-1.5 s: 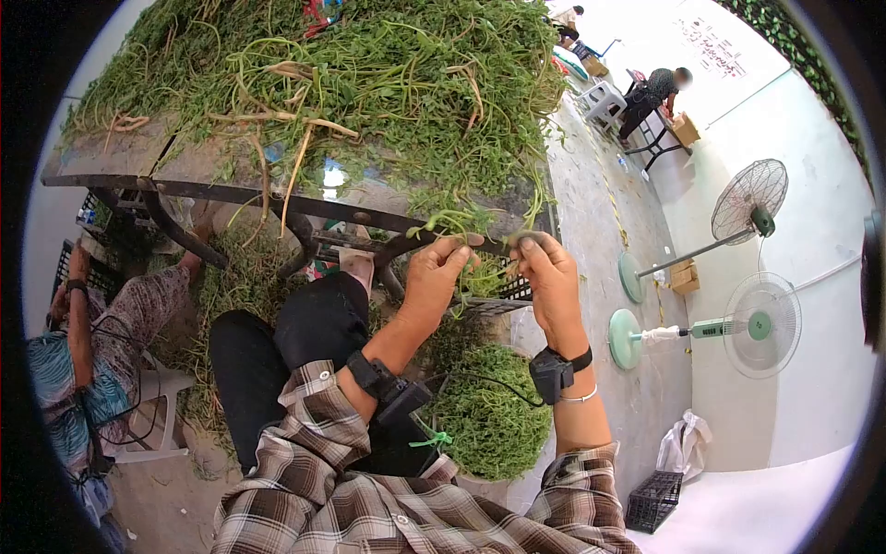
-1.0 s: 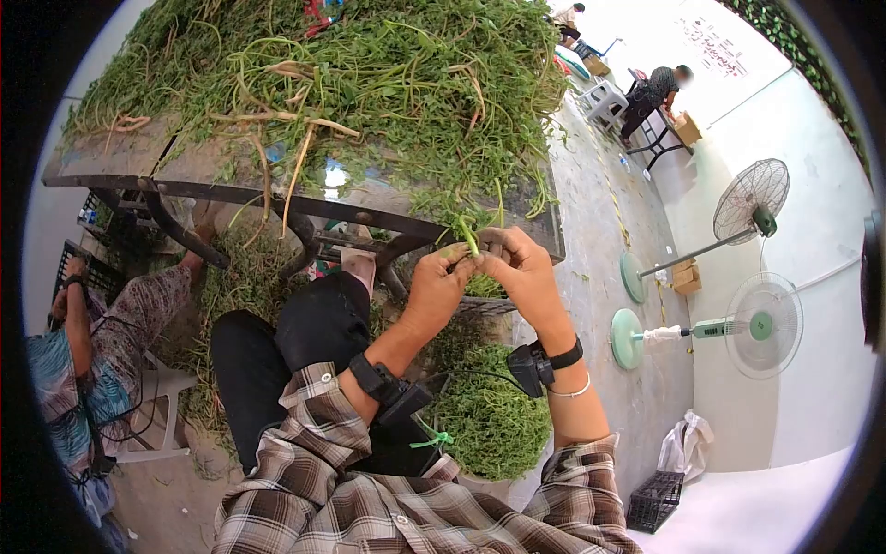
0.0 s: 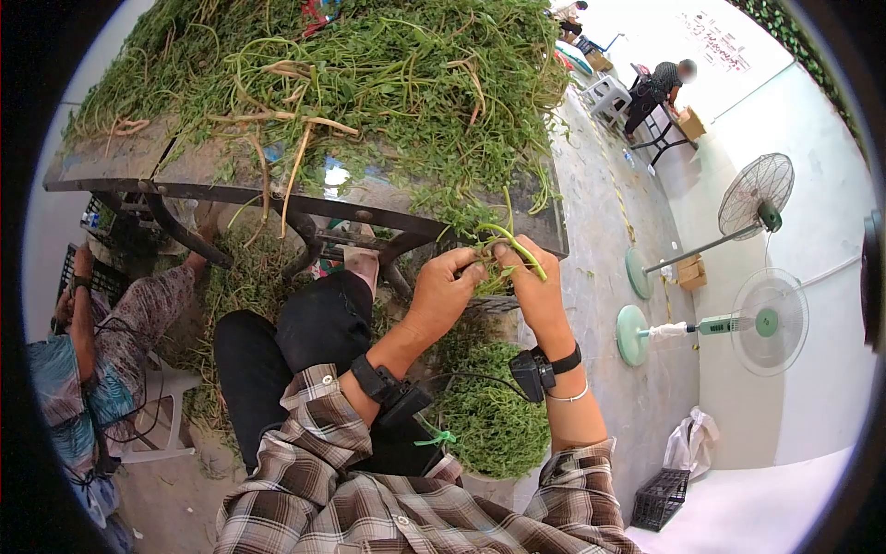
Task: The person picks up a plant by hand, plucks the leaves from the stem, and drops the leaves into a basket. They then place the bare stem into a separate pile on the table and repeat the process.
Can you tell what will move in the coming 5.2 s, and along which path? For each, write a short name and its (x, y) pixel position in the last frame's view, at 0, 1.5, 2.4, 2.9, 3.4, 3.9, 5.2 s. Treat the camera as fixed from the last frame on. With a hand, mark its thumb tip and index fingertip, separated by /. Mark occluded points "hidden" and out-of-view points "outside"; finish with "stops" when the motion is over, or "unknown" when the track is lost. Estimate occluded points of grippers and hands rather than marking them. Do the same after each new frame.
branched green plant stem: (501, 242) (498, 248) (498, 253) (493, 257) (493, 255) (497, 255) (494, 271)
left hand: (481, 266)/(484, 267) (475, 257)/(483, 260) (463, 242)/(471, 239) (476, 256)/(478, 244) (473, 256)/(471, 254) stops
right hand: (501, 249)/(498, 259) (501, 253)/(494, 261) (498, 259)/(493, 266) (486, 271)/(487, 276) (498, 263)/(493, 261) (510, 255)/(515, 244) (497, 272)/(491, 271)

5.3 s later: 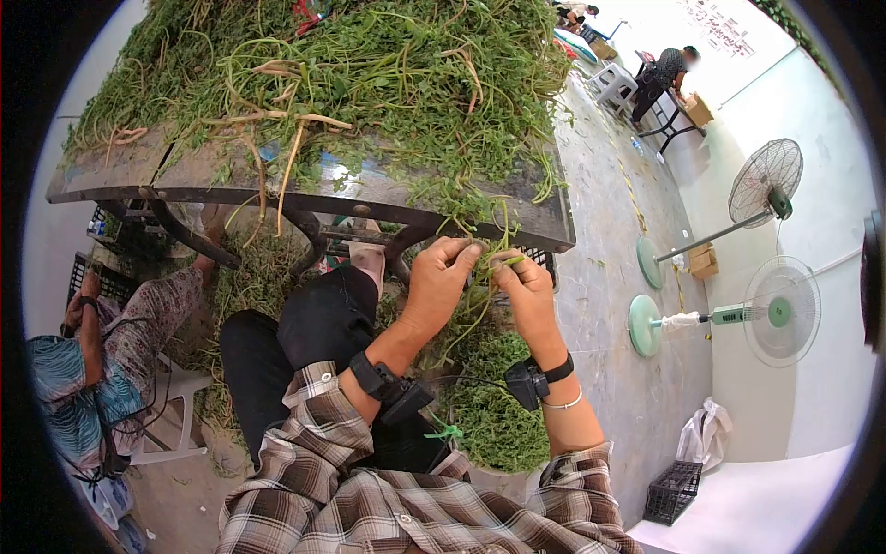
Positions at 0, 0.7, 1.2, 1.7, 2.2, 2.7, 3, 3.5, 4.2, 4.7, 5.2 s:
branched green plant stem: (496, 263) (487, 268) (488, 270) (486, 272) (489, 275) (490, 277) (490, 279) (491, 282) (513, 285) stops
left hand: (475, 251)/(478, 249) (481, 254)/(482, 256) (481, 258)/(480, 257) (479, 259)/(477, 260) (468, 245)/(468, 257) (459, 238)/(464, 256) (460, 238)/(462, 258) (458, 237)/(462, 258) (464, 238)/(469, 260) (476, 246)/(479, 263) (484, 258)/(487, 263)

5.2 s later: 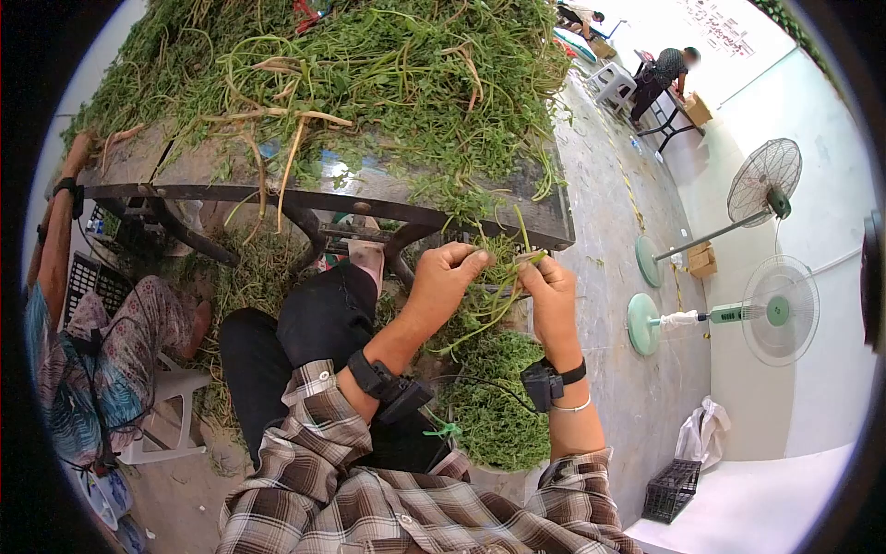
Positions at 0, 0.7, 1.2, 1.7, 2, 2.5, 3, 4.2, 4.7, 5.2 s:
branched green plant stem: (511, 280) (500, 269) (495, 282) (502, 291) (503, 295) (527, 302) (521, 302) (511, 301) (507, 301) (502, 302)
left hand: (485, 255)/(488, 260) (501, 271)/(501, 261) (465, 240)/(464, 244) (491, 266)/(493, 263) (476, 249)/(477, 254) (474, 245)/(481, 256) (483, 258)/(486, 267) (483, 264)/(486, 269) stops
right hand: (523, 262)/(513, 265) (499, 278)/(510, 284) (498, 286)/(501, 291) (503, 298)/(499, 304) (508, 295)/(504, 302) (545, 282)/(534, 287) (537, 280)/(527, 286) (527, 280)/(515, 286) (522, 283)/(511, 288) (516, 284)/(506, 290)

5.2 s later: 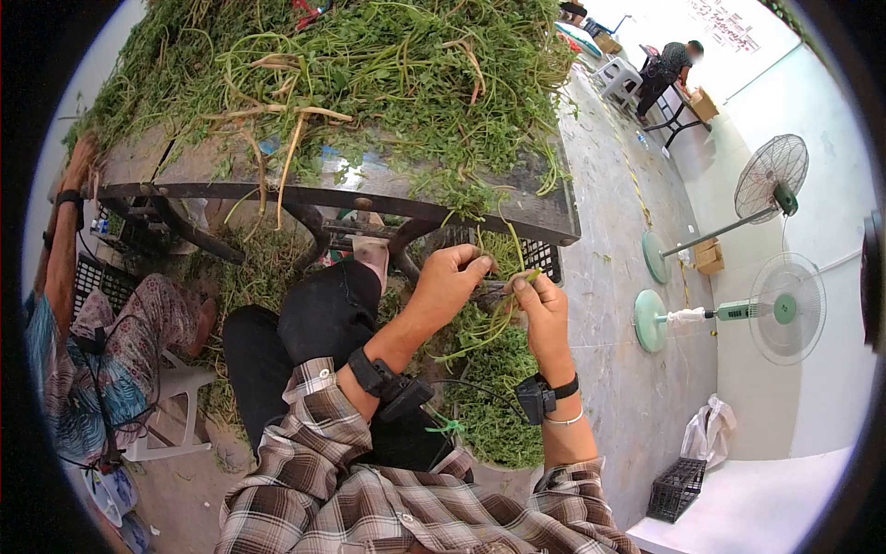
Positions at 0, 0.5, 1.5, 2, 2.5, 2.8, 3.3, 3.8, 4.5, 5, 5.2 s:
branched green plant stem: (505, 298) (511, 295) (512, 284) (511, 284) (509, 283) (510, 281) (503, 281) (497, 255) (493, 251) (497, 265) (501, 268)
left hand: (487, 261)/(490, 269) (489, 260)/(491, 268) (497, 278)/(492, 277) (496, 278)/(492, 275) (505, 302)/(504, 275) (511, 302)/(509, 281) (501, 295)/(496, 290) (503, 269)/(507, 270) (499, 261)/(499, 278) (501, 275)/(495, 294) (501, 280)/(492, 295)
right hand: (519, 280)/(509, 286) (526, 278)/(514, 284) (526, 266)/(517, 269) (528, 263)/(518, 268) (520, 266)/(513, 269) (517, 268)/(514, 269) (509, 275)/(507, 270) (503, 289)/(507, 267) (483, 300)/(480, 289) (486, 316)/(487, 303) (486, 310)/(485, 306)

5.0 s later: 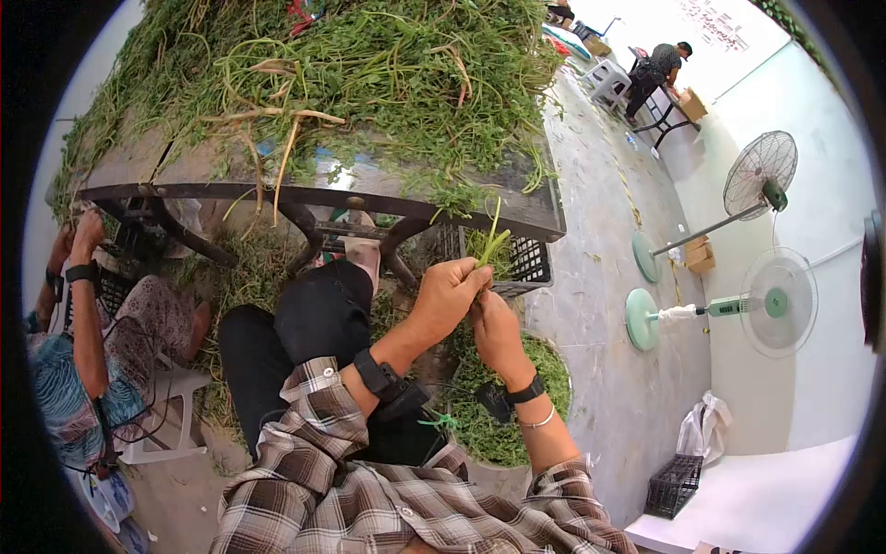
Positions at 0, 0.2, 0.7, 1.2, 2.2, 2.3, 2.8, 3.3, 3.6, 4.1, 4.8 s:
branched green plant stem: (485, 260) (488, 264) (489, 237) (482, 243) (485, 239) (485, 241) (507, 282) (508, 291) (506, 292) (515, 291) (530, 306)
left hand: (488, 269)/(484, 288) (489, 274)/(480, 289) (476, 264)/(468, 282) (485, 254)/(488, 274) (485, 257)/(490, 275) (484, 258)/(488, 276) (497, 301)/(493, 310) (501, 307)/(498, 322) (492, 304)/(492, 317) (495, 310)/(490, 325) (489, 303)/(489, 301)
right hand: (475, 311)/(476, 298) (475, 306)/(475, 301) (490, 306)/(492, 306) (497, 291)/(487, 284) (599, 400)/(595, 399) (594, 397)/(596, 394) (521, 304)/(513, 286) (506, 296)/(499, 291) (511, 299)/(505, 296) (529, 300)/(519, 292) (524, 307)/(519, 309)

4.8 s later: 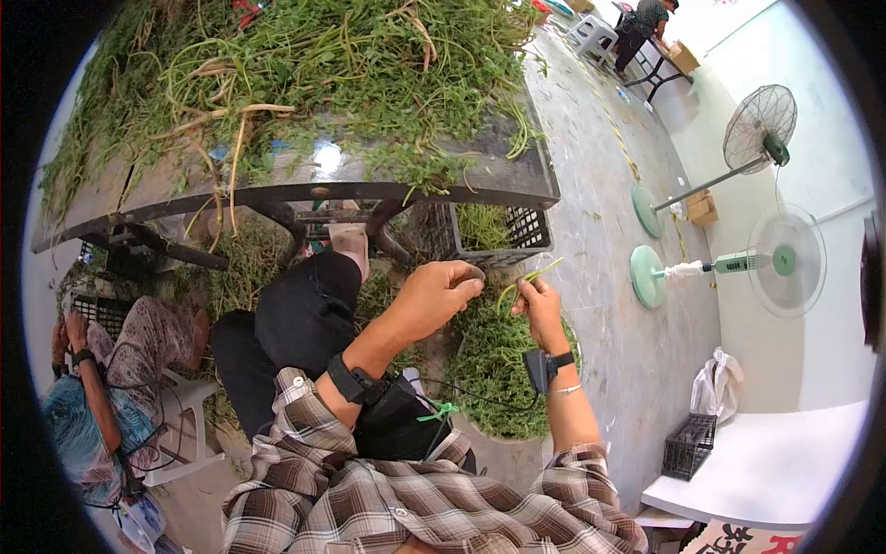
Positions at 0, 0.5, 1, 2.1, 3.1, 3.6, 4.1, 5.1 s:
thin leafy green sprig: (522, 133) (522, 133) (525, 128) (591, 152) (486, 227) (487, 245) (492, 242) (497, 298)
left hand: (479, 285)/(479, 282) (483, 285)/(485, 285) (459, 252)/(467, 254) (448, 238)/(459, 241) (473, 264)/(477, 260) (480, 281)/(475, 292) (481, 275)/(472, 295) (484, 310)/(468, 323)
right hand: (521, 281)/(516, 283) (592, 216)/(583, 212) (516, 141)/(535, 163) (587, 165)/(584, 166) (456, 298)/(458, 290) (466, 297)/(456, 313) (520, 279)/(503, 272) (559, 281)/(557, 288)

